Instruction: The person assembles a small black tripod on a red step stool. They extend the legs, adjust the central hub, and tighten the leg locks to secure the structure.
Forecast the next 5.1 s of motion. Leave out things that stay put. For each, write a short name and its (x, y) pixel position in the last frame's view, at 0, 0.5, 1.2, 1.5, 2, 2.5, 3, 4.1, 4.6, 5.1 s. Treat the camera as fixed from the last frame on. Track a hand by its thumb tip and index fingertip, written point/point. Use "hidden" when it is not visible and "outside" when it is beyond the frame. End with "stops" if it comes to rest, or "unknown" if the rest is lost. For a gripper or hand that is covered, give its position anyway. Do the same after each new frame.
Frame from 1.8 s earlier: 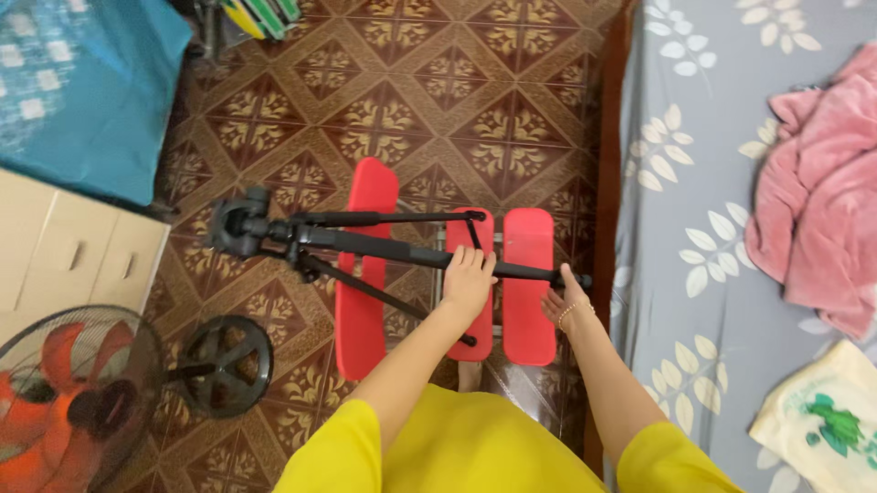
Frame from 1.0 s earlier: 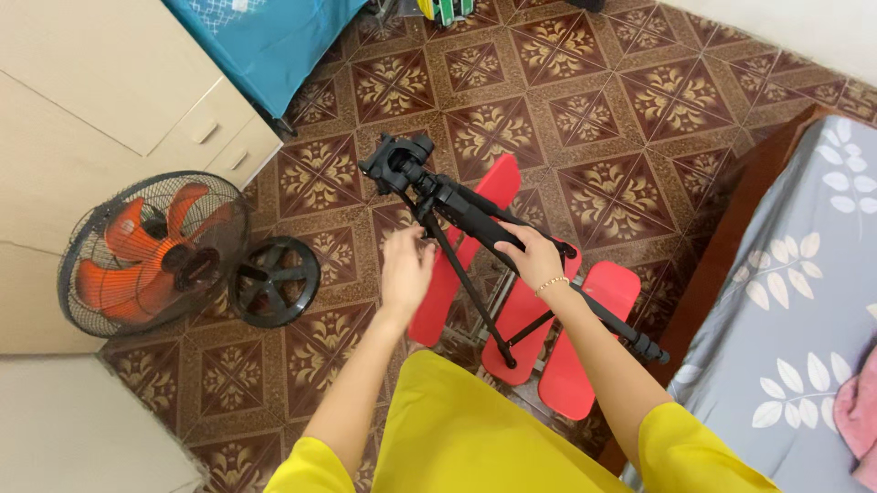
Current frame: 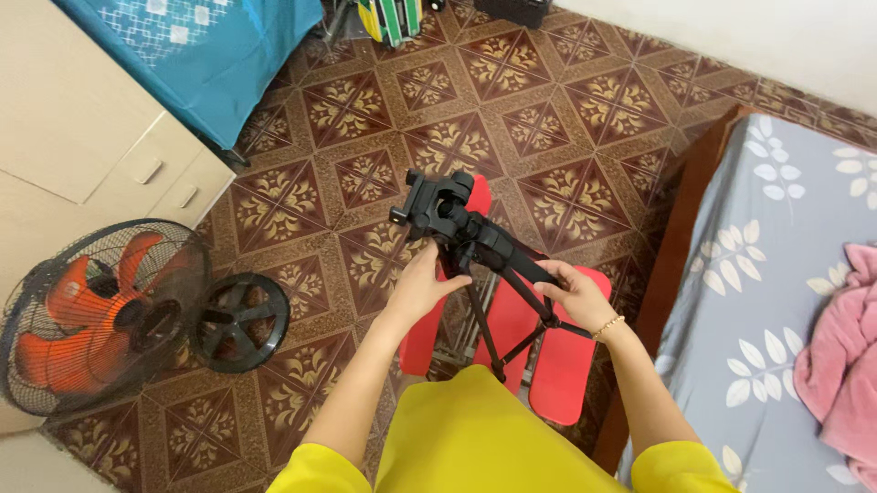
black tripod: (491, 252) (521, 267) (569, 288) (564, 281) (560, 281) (585, 291) (611, 295) (621, 296) (638, 295) (628, 298)
left hand: (468, 283)/(438, 237) (487, 290)/(492, 255) (563, 323)/(543, 293) (556, 316)/(540, 297) (550, 316)/(521, 299) (538, 306)/(532, 277) (520, 312)/(526, 278) (577, 316)/(569, 279) (670, 315)/(665, 271) (619, 299)/(620, 266)
right hand: (540, 287)/(536, 266) (564, 304)/(569, 274) (601, 304)/(615, 274) (591, 312)/(617, 263) (581, 321)/(607, 305) (600, 319)/(654, 277) (593, 302)/(669, 264) (604, 318)/(648, 283) (601, 320)/(630, 295) (657, 316)/(657, 297)

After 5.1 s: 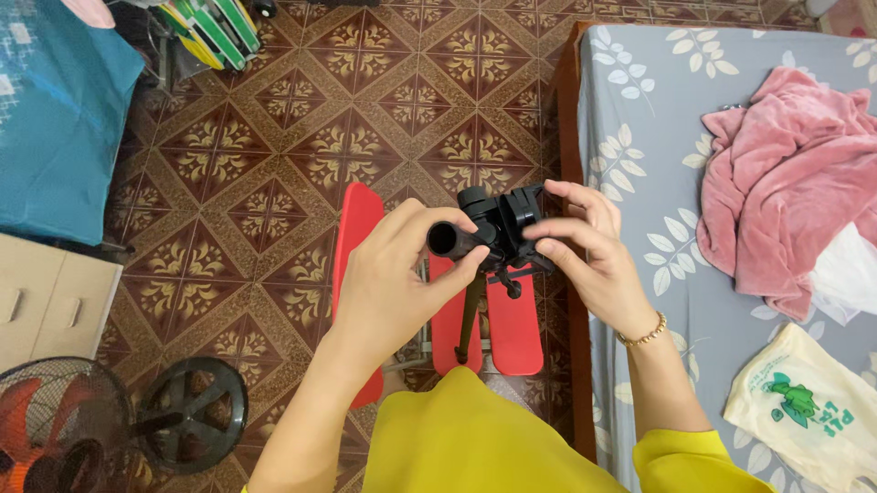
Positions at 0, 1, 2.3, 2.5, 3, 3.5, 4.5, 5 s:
black tripod: (499, 246) (474, 253) (468, 255) (463, 256) stops
left hand: (479, 256)/(465, 225) (434, 261)/(415, 235) (429, 267)/(415, 240) (429, 267)/(413, 242) (428, 268)/(414, 242) (428, 263)/(412, 239) (473, 277)/(424, 182) (470, 280)/(417, 190)
right hand: (540, 250)/(532, 233) (534, 258)/(537, 243) (521, 254)/(523, 224) (511, 254)/(505, 237) (491, 269)/(498, 243) (487, 251)/(507, 237) (480, 255)/(499, 230) (497, 252)/(494, 230)

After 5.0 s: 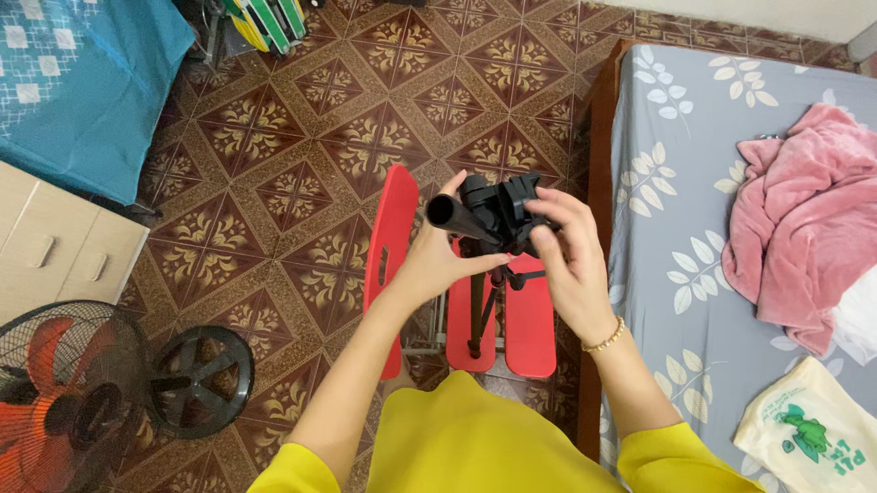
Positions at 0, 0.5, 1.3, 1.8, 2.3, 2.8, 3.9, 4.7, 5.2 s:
left hand: (502, 262)/(460, 171) (508, 263)/(488, 208) (506, 245)/(502, 227) (511, 247)/(497, 224) (511, 250)/(498, 226) (513, 260)/(486, 235) (503, 253)/(489, 228) (494, 250)/(484, 230) (483, 241)/(469, 230)
right hand: (533, 236)/(533, 214) (533, 244)/(526, 224) (530, 240)/(535, 221) (529, 244)/(513, 226) (526, 242)/(515, 222) (522, 236)/(511, 220) (510, 257)/(498, 235) (505, 257)/(502, 225) (504, 263)/(495, 236)

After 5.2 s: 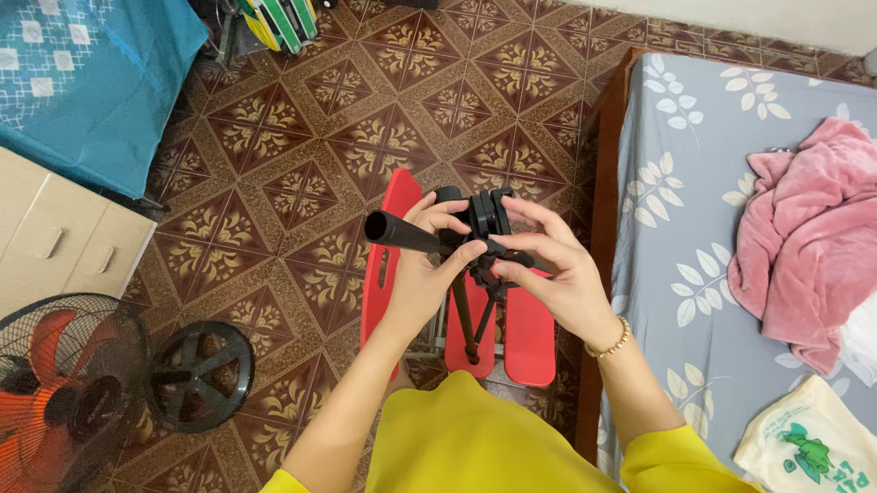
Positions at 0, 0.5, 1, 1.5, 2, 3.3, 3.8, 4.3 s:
black tripod: (485, 246) (490, 248) (488, 247) (488, 250) (485, 251) (476, 256) (472, 258) (468, 261)
left hand: (482, 249)/(468, 237) (485, 259)/(473, 242) (482, 263)/(476, 247) (474, 258)/(481, 245) (466, 253)/(472, 235) (466, 267)/(466, 247) (474, 271)/(470, 242) (456, 251)/(458, 236)
right hand: (502, 271)/(494, 244) (497, 269)/(494, 244) (490, 265)/(490, 239) (499, 264)/(496, 229) (499, 262)/(491, 228) (485, 267)/(484, 235) (490, 262)/(484, 232) (485, 258)/(489, 237)

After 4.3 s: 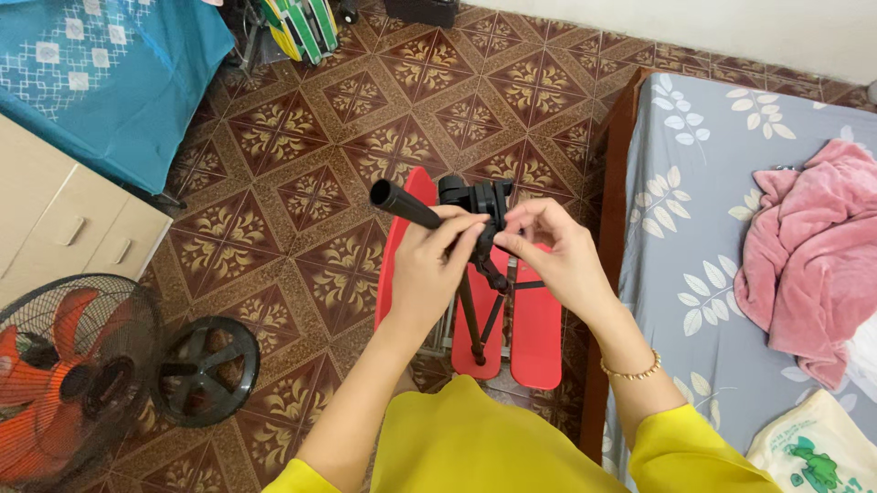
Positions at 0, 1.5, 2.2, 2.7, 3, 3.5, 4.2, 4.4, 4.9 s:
left hand: (475, 232)/(477, 217) (489, 236)/(494, 213) (487, 235)/(493, 213) (491, 235)/(499, 215) (481, 226)/(488, 209) (477, 231)/(491, 208) (496, 246)/(492, 204) (498, 243)/(500, 206) (494, 248)/(497, 211)
right hand: (501, 241)/(506, 222) (501, 231)/(511, 206) (507, 242)/(507, 218) (508, 235)/(505, 210) (512, 241)/(507, 228) (510, 245)/(507, 231) (503, 246)/(498, 211) (504, 244)/(508, 214) (513, 246)/(501, 164)

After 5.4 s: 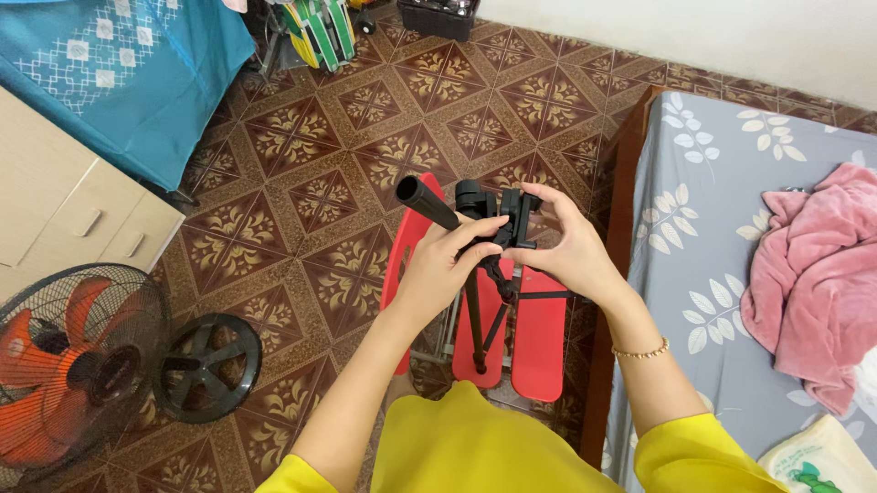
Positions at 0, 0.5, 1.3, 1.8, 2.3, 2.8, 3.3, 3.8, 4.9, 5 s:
left hand: (495, 250)/(502, 219) (502, 249)/(506, 217) (500, 249)/(475, 232) (499, 251)/(477, 230) (495, 250)/(470, 234) (492, 245)/(480, 225) (485, 240)/(489, 223) (490, 238)/(501, 228) (483, 245)/(487, 216) (473, 237)/(459, 189)
right hand: (509, 258)/(523, 186) (514, 252)/(497, 178) (504, 256)/(516, 183) (485, 273)/(555, 223) (522, 278)/(546, 235) (528, 211)/(523, 187) (512, 198)/(497, 184) (510, 197)/(490, 182) (530, 206)/(512, 190) (533, 206)/(517, 190)

